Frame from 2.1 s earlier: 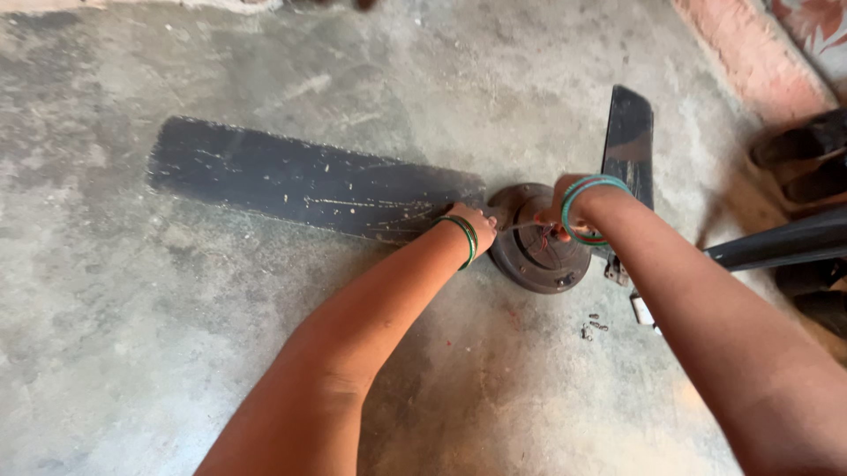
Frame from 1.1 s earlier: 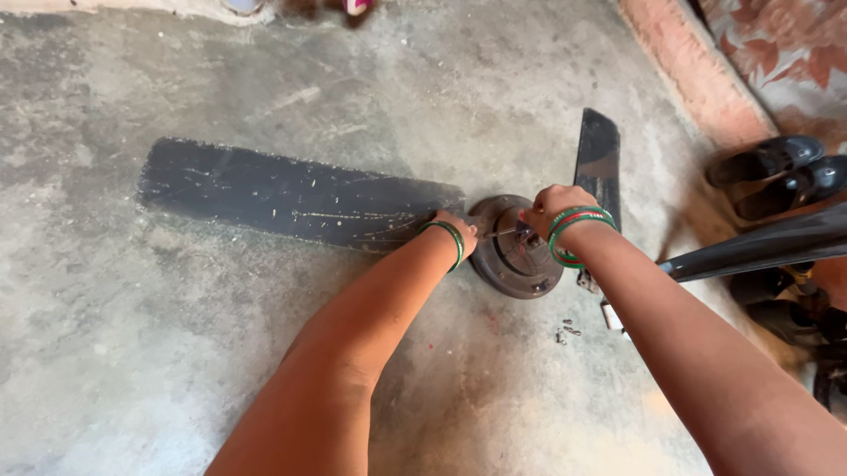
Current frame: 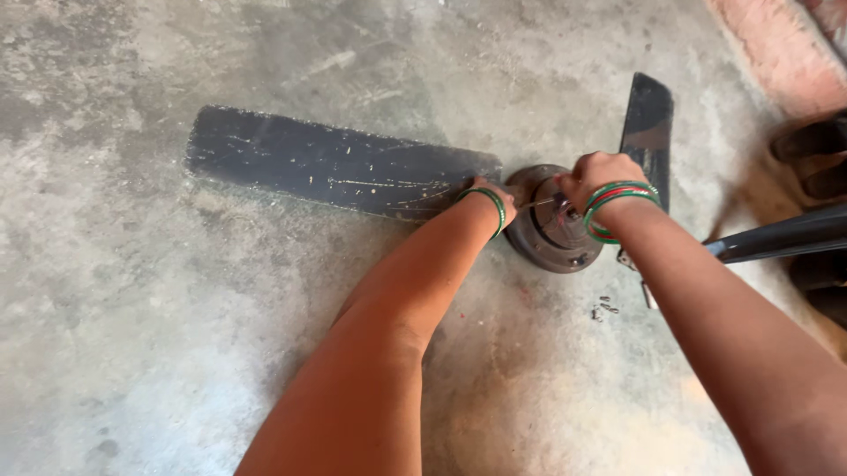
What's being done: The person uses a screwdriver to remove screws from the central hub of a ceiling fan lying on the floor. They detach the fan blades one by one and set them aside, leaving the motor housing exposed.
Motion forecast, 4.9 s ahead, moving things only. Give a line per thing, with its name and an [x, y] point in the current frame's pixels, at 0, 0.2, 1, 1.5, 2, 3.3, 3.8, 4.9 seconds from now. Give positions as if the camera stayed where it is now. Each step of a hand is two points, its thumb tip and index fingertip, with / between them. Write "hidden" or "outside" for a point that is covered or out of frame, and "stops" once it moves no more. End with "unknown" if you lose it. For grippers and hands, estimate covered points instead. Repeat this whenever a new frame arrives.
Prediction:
blue-handled screwdriver: [557, 200] [563, 204] [539, 200] [563, 198] [554, 199] [568, 184] [567, 189] [567, 199]
left hand: [488, 233]/[508, 213] [494, 229]/[514, 217] [505, 221]/[511, 206] [484, 232]/[518, 212] [491, 235]/[519, 216] [495, 237]/[517, 208] [495, 233]/[507, 215] [498, 229]/[509, 210]
right hand: [557, 178]/[578, 184] [560, 193]/[586, 193] [551, 201]/[561, 205] [562, 191]/[595, 189] [548, 200]/[574, 197] [563, 192]/[584, 189] [562, 166]/[583, 166] [568, 207]/[577, 201]

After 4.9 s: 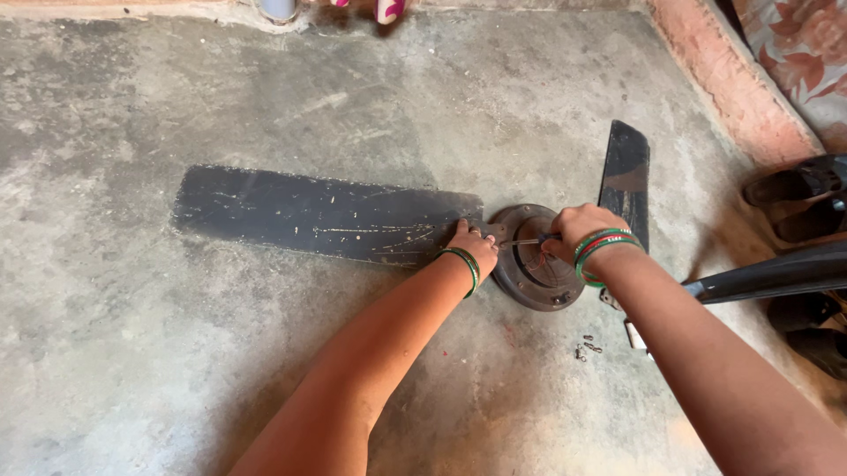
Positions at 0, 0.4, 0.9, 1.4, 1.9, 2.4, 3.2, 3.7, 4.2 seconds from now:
blue-handled screwdriver: [545, 239] [513, 232] [522, 237] [517, 225] [521, 241] [538, 228] [563, 239] [554, 238] [545, 217]
left hand: [480, 265]/[491, 247] [475, 265]/[492, 245] [528, 248]/[526, 224] [524, 242]/[522, 226] [485, 256]/[496, 237] [483, 258]/[496, 237] [478, 270]/[510, 249] [486, 267]/[512, 246] [481, 272]/[500, 249]
right hand: [546, 248]/[555, 242] [528, 233]/[538, 238] [533, 248]/[544, 238] [524, 239]/[537, 228] [529, 237]/[549, 238] [534, 220]/[563, 215] [555, 223]/[599, 232] [558, 229]/[575, 229] [534, 201]/[571, 205]

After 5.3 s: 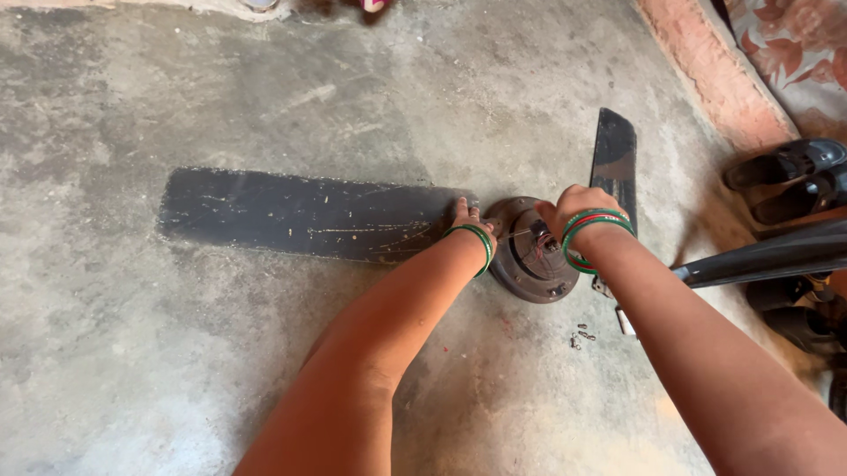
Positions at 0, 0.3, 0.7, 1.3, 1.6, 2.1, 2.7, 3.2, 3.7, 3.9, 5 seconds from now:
blue-handled screwdriver: [543, 225] [539, 226] [516, 228] [541, 228] [546, 245] [550, 230] [546, 233] [558, 215] [560, 225] [561, 229] [559, 222]
left hand: [469, 267]/[489, 243] [467, 270]/[495, 238] [477, 265]/[495, 243] [471, 266]/[502, 239] [483, 265]/[501, 242] [481, 264]/[502, 239] [489, 262]/[502, 237] [492, 262]/[507, 240] [488, 260]/[504, 238] [513, 246]/[523, 228] [545, 235]/[534, 236]
right hand: [537, 203]/[572, 209] [542, 217]/[560, 223] [515, 226]/[519, 215] [542, 212]/[569, 216] [549, 250]/[563, 238] [559, 210]/[585, 220] [564, 228]/[550, 205] [578, 195]/[584, 187] [595, 225]/[581, 209] [595, 228]/[577, 216] [584, 209]/[598, 203]

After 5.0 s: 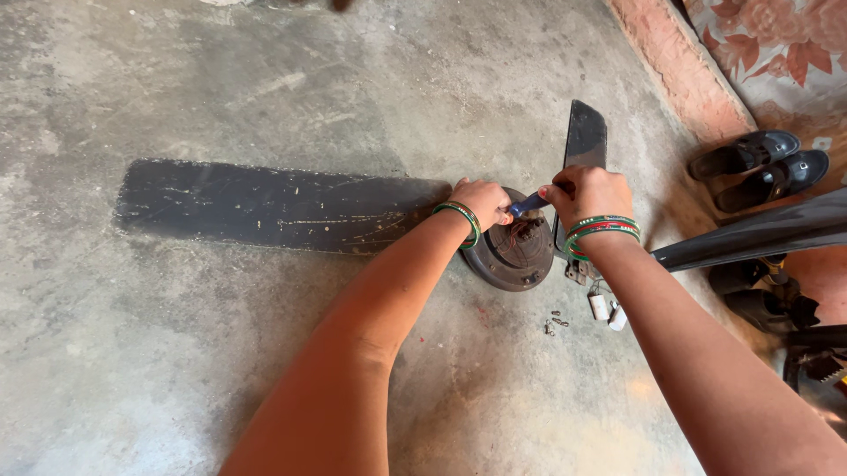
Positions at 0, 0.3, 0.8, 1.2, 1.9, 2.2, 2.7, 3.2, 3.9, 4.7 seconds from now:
left hand: [509, 222]/[498, 223] [508, 221]/[499, 222] [502, 223]/[505, 223] [501, 224]/[509, 222] [501, 224]/[508, 222] [499, 226]/[505, 219] [503, 223]/[505, 214] [506, 227]/[517, 205] [512, 225]/[511, 204] [521, 222]/[519, 200]
right hand: [542, 193]/[556, 187] [542, 192]/[558, 188] [537, 189]/[560, 197] [538, 187]/[560, 194] [539, 188]/[562, 195] [541, 210]/[539, 192] [536, 183]/[554, 189] [552, 201]/[538, 189] [531, 191]/[539, 193] [532, 186]/[544, 201]

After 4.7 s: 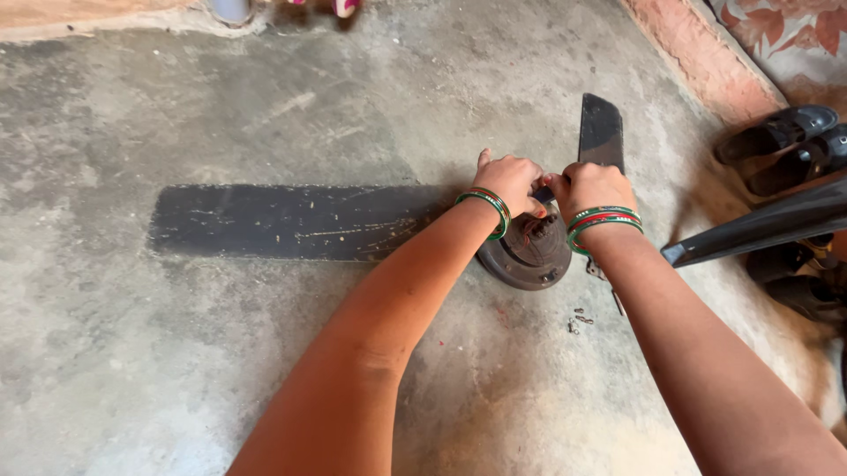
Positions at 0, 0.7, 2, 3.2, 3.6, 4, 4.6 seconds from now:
left hand: [539, 214]/[536, 192] [521, 212]/[520, 189] stops
right hand: [547, 177]/[561, 191] [544, 197]/[525, 185] [552, 189]/[535, 178] [544, 179]/[558, 175] [550, 184]/[555, 171] [545, 183]/[550, 166] [548, 188]/[539, 179]

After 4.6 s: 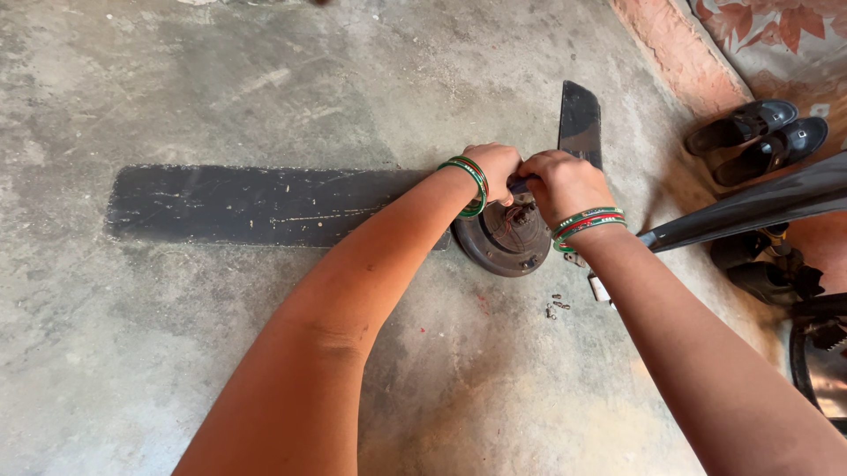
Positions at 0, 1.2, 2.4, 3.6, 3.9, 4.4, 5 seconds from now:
blue-handled screwdriver: [519, 185] [519, 189] [510, 185] [498, 194] [501, 182] [494, 180] [497, 192]
left hand: [507, 205]/[511, 180] [504, 203]/[518, 188] [506, 208]/[512, 186] [491, 208]/[489, 192] [487, 198]/[481, 186] [487, 202]/[483, 180] [482, 206]/[478, 189]
right hand: [533, 183]/[524, 174] [539, 181]/[535, 161] [515, 179]/[530, 165] [508, 183]/[523, 182] [507, 173]/[524, 183] [505, 177]/[521, 168] [513, 174]/[527, 179]

